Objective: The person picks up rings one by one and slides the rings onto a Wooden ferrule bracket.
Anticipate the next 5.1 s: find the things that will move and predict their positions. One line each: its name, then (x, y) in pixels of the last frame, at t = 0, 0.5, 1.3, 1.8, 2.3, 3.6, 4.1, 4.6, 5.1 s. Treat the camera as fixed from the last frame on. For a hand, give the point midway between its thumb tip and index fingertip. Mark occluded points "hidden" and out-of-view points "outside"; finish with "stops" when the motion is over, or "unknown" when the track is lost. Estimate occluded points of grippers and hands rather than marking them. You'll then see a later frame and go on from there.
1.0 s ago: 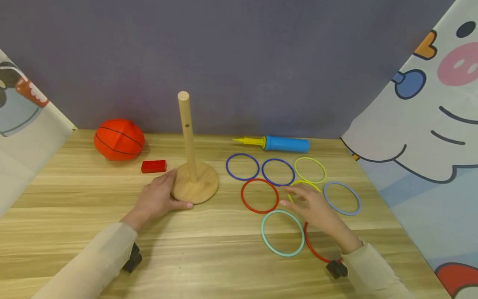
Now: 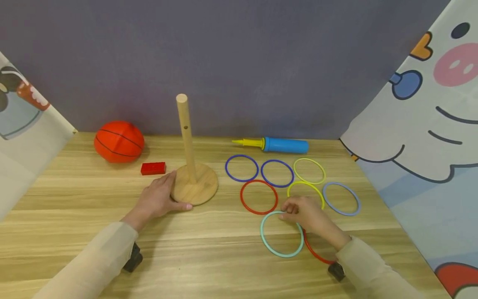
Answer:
turquoise plastic ring: (282, 234) (280, 236) (270, 223) (256, 203) (233, 171) (193, 128) (196, 159) (198, 175) (195, 181)
right hand: (283, 216) (282, 217) (276, 202) (264, 180) (245, 146) (209, 108) (208, 141) (208, 158) (205, 167)

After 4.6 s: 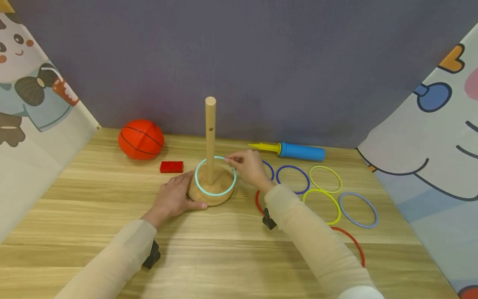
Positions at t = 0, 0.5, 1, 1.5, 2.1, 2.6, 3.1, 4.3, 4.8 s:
right hand: (227, 160) (223, 168) (222, 171) (229, 171) (260, 171) (283, 184) (289, 193) (281, 194) (281, 193)

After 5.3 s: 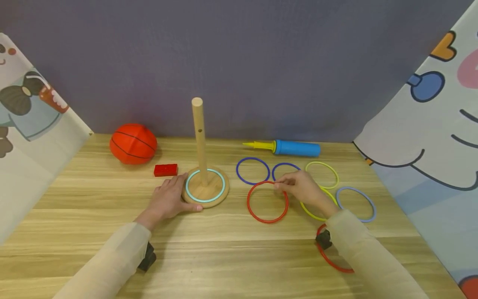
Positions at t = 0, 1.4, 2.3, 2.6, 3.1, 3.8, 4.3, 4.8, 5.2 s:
red plastic ring: (267, 202) (244, 168) (207, 115) (206, 120) (207, 147) (206, 179) (206, 184) stops
right hand: (278, 187) (254, 145) (224, 92) (223, 99) (220, 128) (218, 163) (216, 169) stops

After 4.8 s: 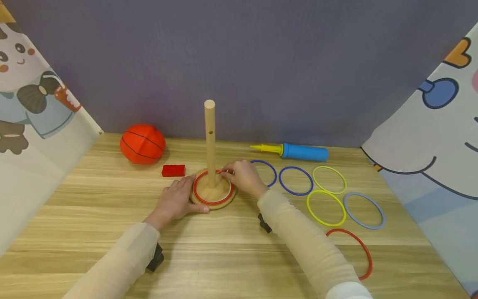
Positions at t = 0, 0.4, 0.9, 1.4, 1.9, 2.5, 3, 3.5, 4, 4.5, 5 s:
larger red plastic ring: (347, 254) (347, 254) (347, 254) (347, 254) (347, 254) (347, 254) (347, 254) (347, 254) (349, 254) (349, 259) (338, 248)
right hand: (222, 174) (221, 173) (228, 174) (245, 177) (277, 181) (319, 197) (348, 211) (356, 227) (352, 237) (355, 242) (346, 231)

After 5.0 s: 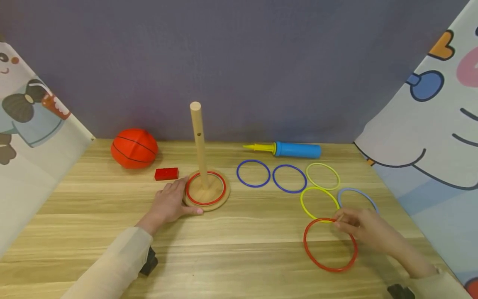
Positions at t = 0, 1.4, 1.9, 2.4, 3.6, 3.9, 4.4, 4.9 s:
larger red plastic ring: (330, 244) (272, 200) (246, 176) (224, 144) (201, 145) (204, 159) (208, 176) (207, 186)
right hand: (339, 227) (278, 177) (254, 150) (232, 117) (211, 125) (212, 141) (216, 161) (214, 170)

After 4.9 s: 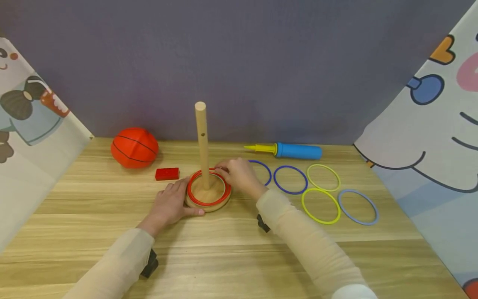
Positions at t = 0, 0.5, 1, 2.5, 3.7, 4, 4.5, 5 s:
right hand: (215, 171) (215, 172) (215, 172) (258, 169) (328, 183) (330, 188) (331, 193) (324, 199)

